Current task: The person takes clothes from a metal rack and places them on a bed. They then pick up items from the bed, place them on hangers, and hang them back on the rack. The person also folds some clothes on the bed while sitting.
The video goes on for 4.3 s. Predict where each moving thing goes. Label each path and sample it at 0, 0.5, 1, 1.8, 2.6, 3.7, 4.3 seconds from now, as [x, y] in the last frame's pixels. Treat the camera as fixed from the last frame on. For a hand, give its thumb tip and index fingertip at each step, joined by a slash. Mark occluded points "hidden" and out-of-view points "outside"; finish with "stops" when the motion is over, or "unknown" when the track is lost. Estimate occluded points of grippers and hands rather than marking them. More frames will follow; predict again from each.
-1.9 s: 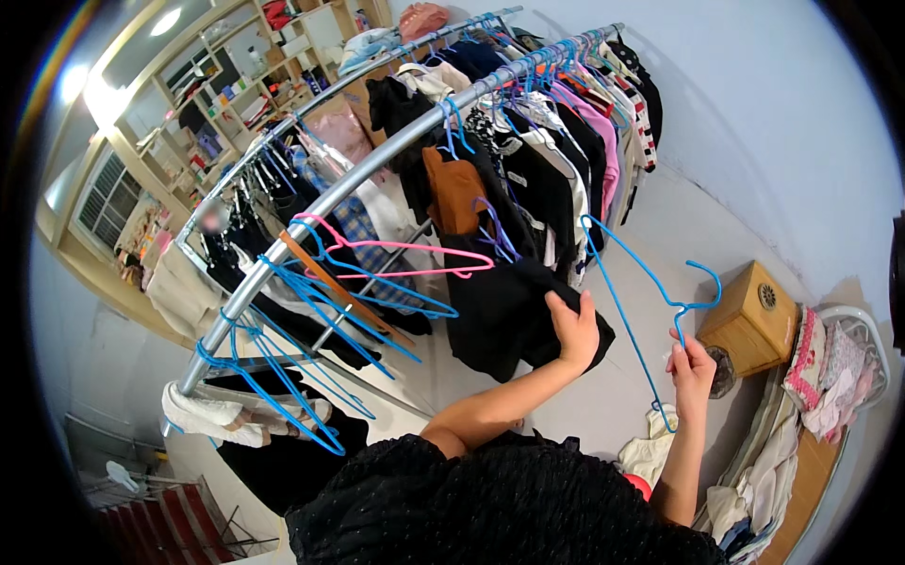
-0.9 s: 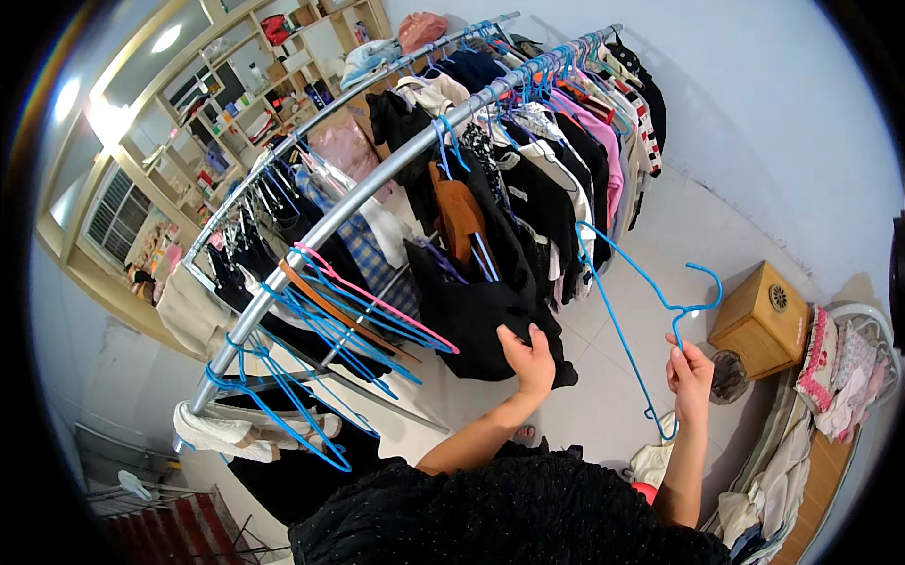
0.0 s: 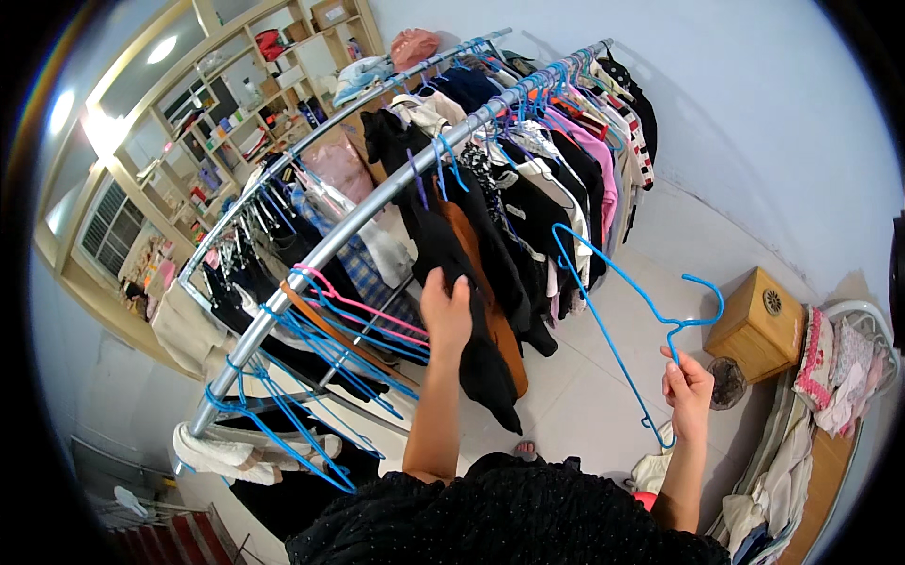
black buttoned garment on purple hanger: [455, 282] [437, 332] [425, 350] [477, 251] hidden hidden hidden
blue wire hanger: [633, 322] [631, 330] [583, 318] [646, 346] [695, 422] [654, 401] [717, 379]
pale yellow top: [652, 466] [652, 466] [652, 466] [652, 466] [652, 466] [664, 472] [719, 417]
left hand: [463, 277]/[458, 274] [417, 335]/[414, 327] [394, 365]/[392, 354] [558, 317]/[543, 288] [687, 398]/[684, 396] [641, 397]/[640, 398] [707, 342]/[705, 347]
right hand: [670, 364]/[663, 351] [664, 370]/[658, 358] [632, 363]/[624, 350] [676, 389]/[669, 379] [709, 437]/[705, 434] [669, 454]/[667, 458] [739, 437]/[744, 431]

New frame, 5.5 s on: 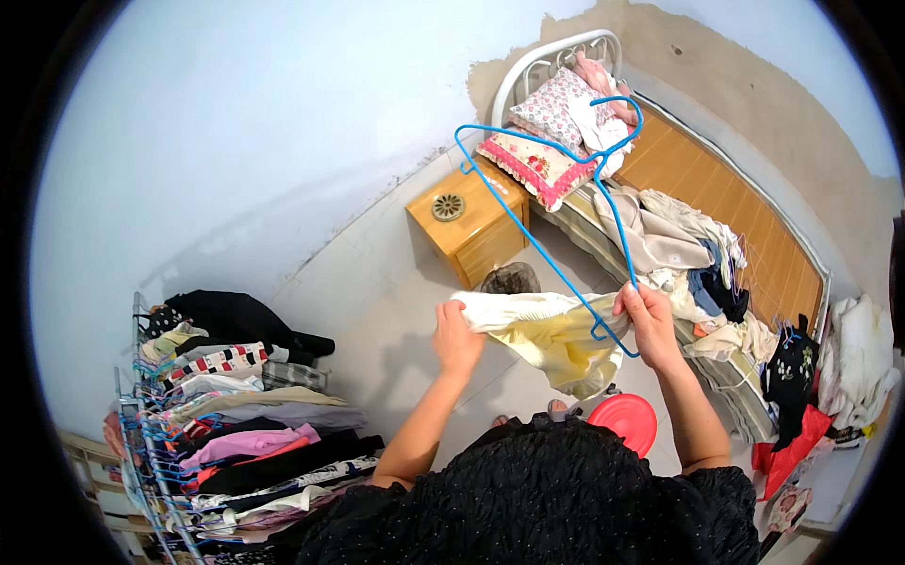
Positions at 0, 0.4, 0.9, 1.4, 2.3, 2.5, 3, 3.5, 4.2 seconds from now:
blue wire hanger: [568, 205] [584, 239] [567, 333] [510, 320] [532, 346] [538, 387] outside outside outside
pale yellow top: [552, 336] [539, 344] [427, 363] [493, 327] [551, 357] [550, 386] [529, 545] outside outside
left hand: [481, 319]/[465, 308] [488, 319]/[498, 314] [418, 302]/[417, 302] [456, 297]/[440, 292] [456, 375]/[446, 381] [461, 409]/[453, 411] [465, 530]/[446, 521] outside outside
right hand: [627, 285]/[617, 313] [642, 295]/[631, 307] [644, 358]/[629, 369] [592, 316]/[585, 319] [615, 338]/[617, 327] [620, 355]/[626, 344] [595, 503]/[608, 498] [576, 563]/[583, 554] outside

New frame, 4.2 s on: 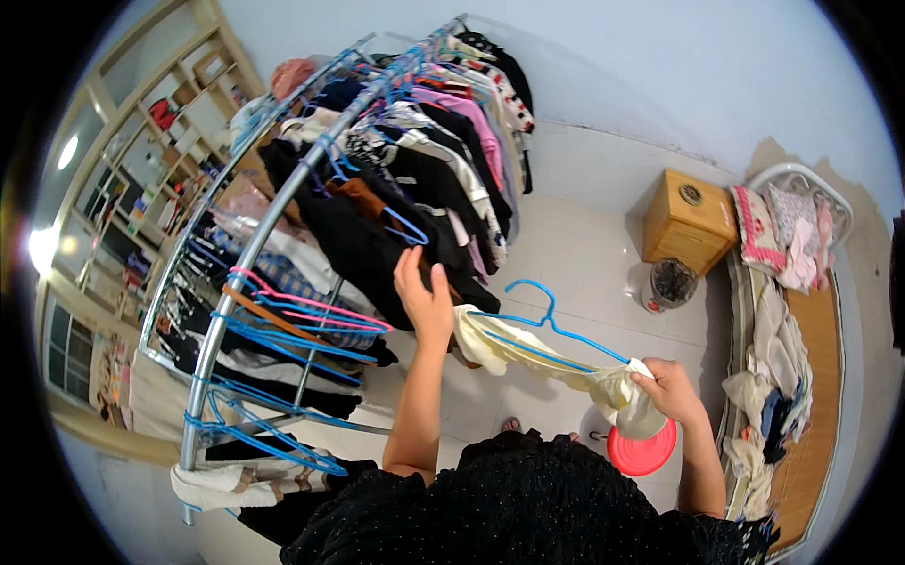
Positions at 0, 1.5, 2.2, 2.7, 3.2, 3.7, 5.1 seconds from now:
blue wire hanger: [544, 336] [323, 205] stops
pale yellow top: [552, 364] [383, 280] stops
black floral top on blue hanger: [749, 537] [749, 537] [749, 537] [749, 537] [749, 537] [751, 549] outside
black cardigan on pink hanger: hidden hidden hidden hidden hidden [748, 526] [788, 506]
left hand: [437, 269]/[420, 251] [604, 358]/[607, 330] [747, 511]/[758, 498] [782, 504]/[790, 495] [755, 516]/[759, 511] [745, 519]/[746, 517] [760, 503]/[761, 497]
right hand: [631, 375]/[639, 377] [666, 442]/[668, 433] outside outside [743, 546]/[747, 543] [758, 540]/[762, 538] unknown

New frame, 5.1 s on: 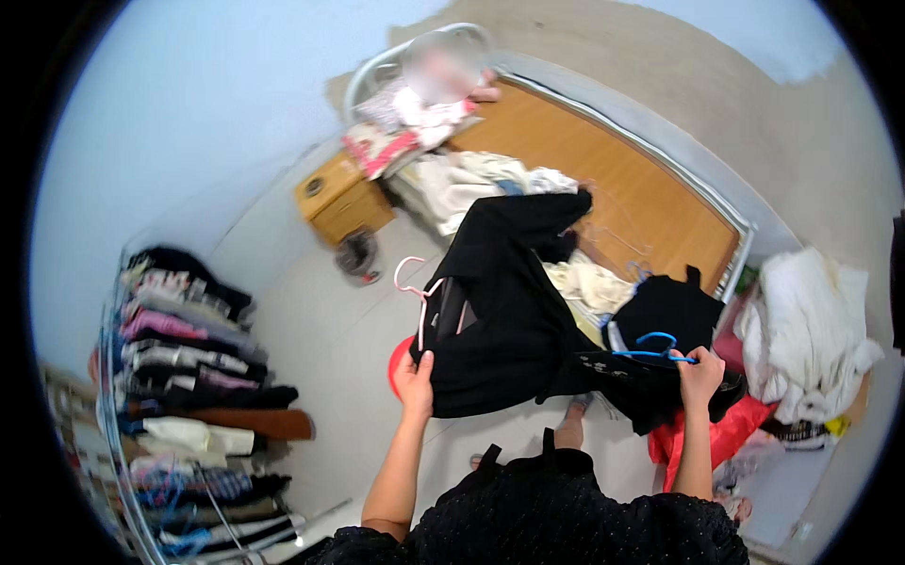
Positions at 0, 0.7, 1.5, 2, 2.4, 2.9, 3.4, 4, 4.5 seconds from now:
black floral top on blue hanger: [651, 384] [364, 359] [260, 400] [239, 401] [241, 405] [261, 404] [273, 434] [263, 523] [275, 545]
black cardigan on pink hanger: [495, 311] [280, 411] [229, 457] [184, 443] [175, 443] [184, 445] stops
left hand: [431, 353]/[431, 345] [261, 463]/[259, 456] [191, 435]/[194, 439] [149, 420]/[152, 423] [142, 419]/[144, 422] [141, 424]/[143, 429] [174, 502]/[170, 502] outside outside
right hand: [678, 353]/[693, 364] [380, 376]/[376, 367] [216, 381]/[217, 380] [192, 392]/[192, 390] [186, 390]/[186, 387] [197, 393]/[197, 390] [210, 437]/[211, 440] [179, 523]/[182, 529] [190, 563]/outside

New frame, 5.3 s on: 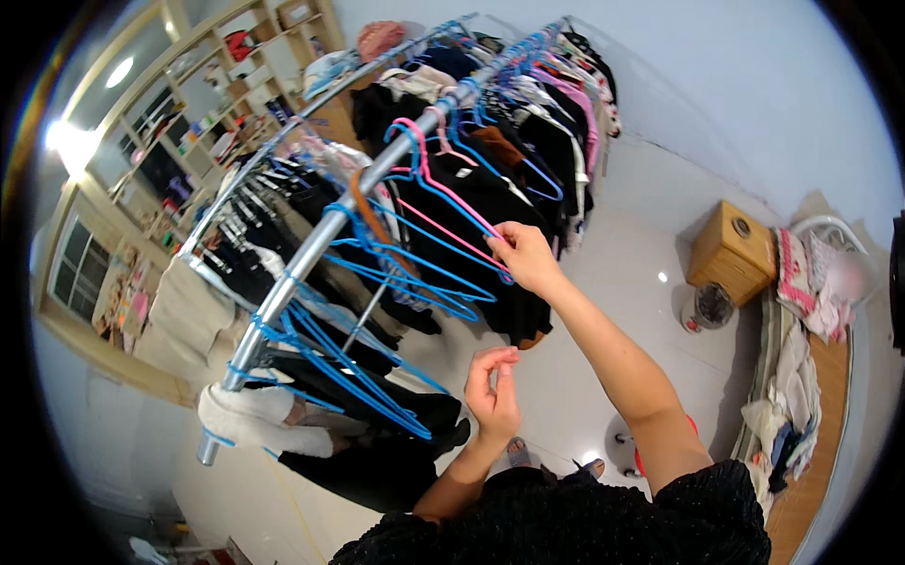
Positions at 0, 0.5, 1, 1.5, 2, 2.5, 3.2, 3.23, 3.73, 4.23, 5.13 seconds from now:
pink and blue hanger pair: [441, 212] [658, 395] [715, 520] [736, 506] [794, 449] stops
black top on purple hanger: hidden outside outside outside outside outside outside outside outside outside [782, 497]
gray garment on white hanger: hidden hidden [723, 560] [723, 560] [723, 560] [723, 560] [723, 560] [723, 560] [719, 564] outside [804, 527]
left hand: [505, 366]/[509, 355] [623, 393]/[628, 383] [732, 478]/[742, 469] [768, 477]/[761, 480] [804, 459]/[798, 465] [749, 544]/[746, 541] outside/[754, 558] outside/[753, 560] outside outside [762, 483]/[774, 478]
right hand: [492, 241]/[493, 242] [699, 440]/[694, 447] outside [746, 561]/[749, 559] outside [745, 564]/[748, 562] outside outside [746, 561]/[748, 557] outside [833, 487]/[840, 480]

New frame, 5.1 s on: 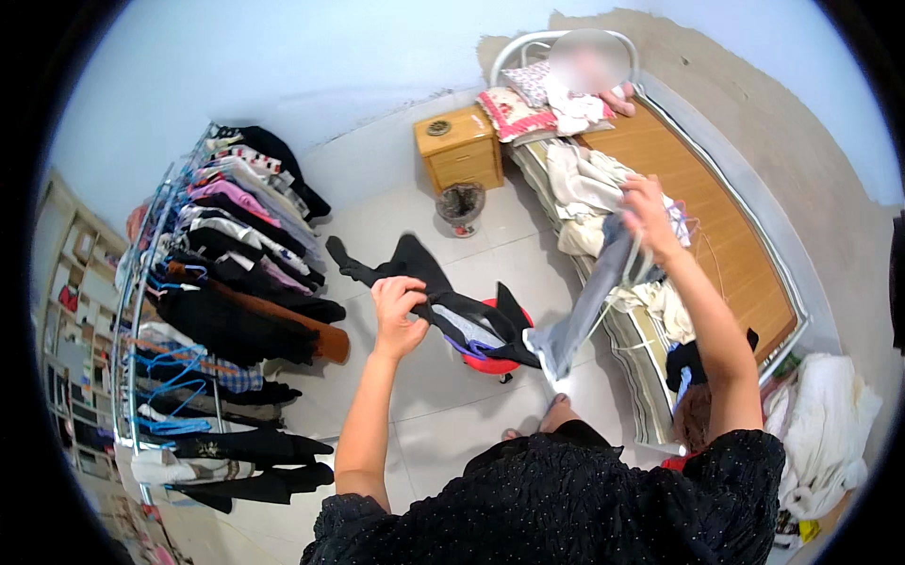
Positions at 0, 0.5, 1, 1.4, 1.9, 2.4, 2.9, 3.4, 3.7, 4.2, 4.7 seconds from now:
black top on purple hanger: [445, 308] [439, 372] [367, 339] [312, 343] [307, 350] [314, 329] [257, 308] [219, 327] stops
gray garment on white hanger: [591, 299] [468, 319] [292, 285] [158, 303] [150, 327] [111, 330] [111, 330] [111, 330] [111, 330] [111, 330] hidden
bunch of blue hangers: [177, 374] [177, 374] [177, 374] [177, 374] [177, 374] [177, 374] [177, 374] [177, 374] [166, 366] [205, 332] [371, 296]
left hand: [425, 313]/[425, 300] [363, 310]/[365, 296] [282, 343]/[273, 324] [235, 356]/[227, 346] [223, 365]/[215, 352] [227, 335]/[220, 329] [206, 348]/[191, 349] [198, 375]/[186, 375] [191, 379]/[184, 378] [210, 356]/[196, 353] [344, 289]/[345, 273]
right hand: [628, 218]/[627, 203] [385, 303]/[358, 275] [374, 277]/[381, 286] [231, 269]/[241, 273] [179, 289]/[182, 283] [253, 300]/[261, 299] [190, 287]/[197, 285] [175, 342]/[170, 333] [185, 367]/[188, 364] [231, 310]/[237, 321] [431, 321]/[432, 336]

